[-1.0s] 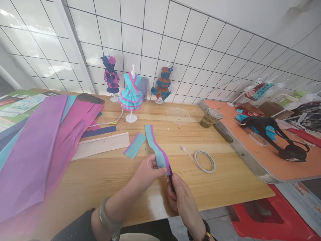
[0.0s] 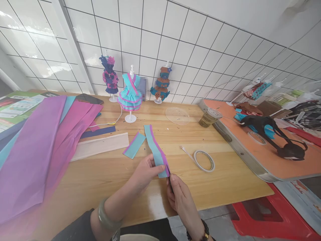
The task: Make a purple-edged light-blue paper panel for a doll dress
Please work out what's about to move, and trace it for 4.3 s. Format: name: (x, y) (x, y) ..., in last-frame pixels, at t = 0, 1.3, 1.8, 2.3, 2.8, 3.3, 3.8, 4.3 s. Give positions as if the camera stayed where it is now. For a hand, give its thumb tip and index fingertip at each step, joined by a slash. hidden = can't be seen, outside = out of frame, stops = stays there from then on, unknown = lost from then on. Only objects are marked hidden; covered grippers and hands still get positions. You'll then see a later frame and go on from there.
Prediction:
left hand: (168, 165)/(168, 159) (172, 171)/(169, 163) (168, 165)/(167, 158) stops
right hand: (171, 174)/(170, 185) (173, 173)/(172, 193) (174, 175)/(166, 186) (173, 174)/(166, 187) (173, 175)/(167, 187) (173, 175)/(167, 187) (172, 175)/(170, 188) (171, 174)/(171, 187)

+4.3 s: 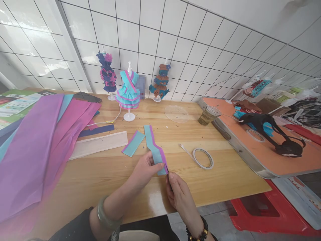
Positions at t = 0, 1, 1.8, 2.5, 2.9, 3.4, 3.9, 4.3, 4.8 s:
black scissors: (168, 175) (171, 181) (172, 182) (169, 176) (167, 171) (168, 170) stops
right hand: (170, 172)/(170, 185) (174, 172)/(167, 183) (174, 172)/(165, 184) (170, 167)/(166, 182) (169, 169)/(167, 182) (170, 168)/(165, 179) (169, 167)/(166, 179) (170, 167)/(166, 177) (170, 168)/(168, 180)

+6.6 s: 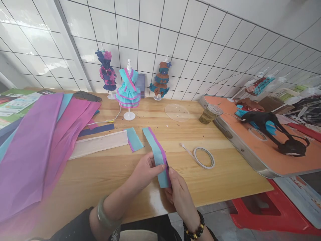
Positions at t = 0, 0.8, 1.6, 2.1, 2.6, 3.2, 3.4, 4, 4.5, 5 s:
left hand: (169, 165)/(168, 159) (170, 166)/(168, 159) (166, 161)/(164, 158) (165, 161)/(162, 158) (164, 161)/(162, 158) (164, 161)/(163, 157) (164, 160)/(162, 157) (162, 158)/(162, 154) (163, 160)/(161, 157) (164, 163)/(164, 159)

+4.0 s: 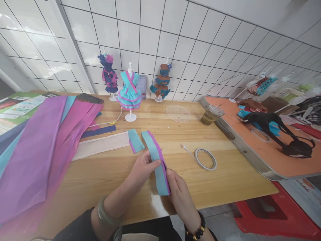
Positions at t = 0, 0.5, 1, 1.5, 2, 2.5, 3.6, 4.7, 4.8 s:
long light-blue paper strip with purple edge: (157, 159) (158, 161) (159, 162) (160, 163) (159, 163) (160, 165) (159, 166) (160, 168) (160, 168)
left hand: (163, 159)/(163, 156) (164, 161)/(162, 159) (165, 165)/(165, 161) (166, 165)/(166, 160) (164, 162)/(164, 159) (167, 164)/(166, 160) (164, 161)/(164, 158) (167, 164)/(165, 160) (166, 164)/(164, 160)
right hand: (168, 170)/(165, 183) (170, 169)/(165, 181) (169, 168)/(163, 180) (169, 168)/(159, 166) (168, 169)/(159, 176) (169, 167)/(158, 168) (167, 170)/(161, 179) (168, 167)/(159, 172) (168, 168)/(160, 174)

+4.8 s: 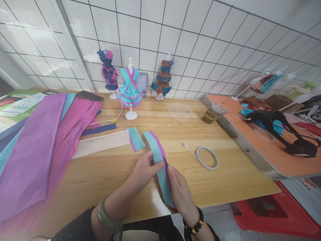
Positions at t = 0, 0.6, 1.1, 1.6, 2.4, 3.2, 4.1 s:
long light-blue paper strip with purple edge: (161, 167) (159, 168) (161, 170) (161, 171) (161, 173) (160, 174) (162, 178)
left hand: (168, 163)/(166, 159) (165, 159)/(165, 154) (167, 160)/(166, 155) (165, 158)/(166, 155) (165, 160)/(163, 158) (162, 157)/(162, 156) (166, 161)/(164, 156)

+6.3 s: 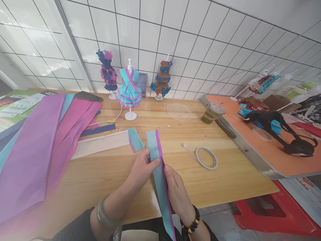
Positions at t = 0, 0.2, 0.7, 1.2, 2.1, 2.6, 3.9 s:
right hand: (166, 167)/(156, 172) (166, 165)/(156, 165) (166, 164)/(155, 164) (165, 164)/(155, 164) (164, 163)/(153, 159) stops

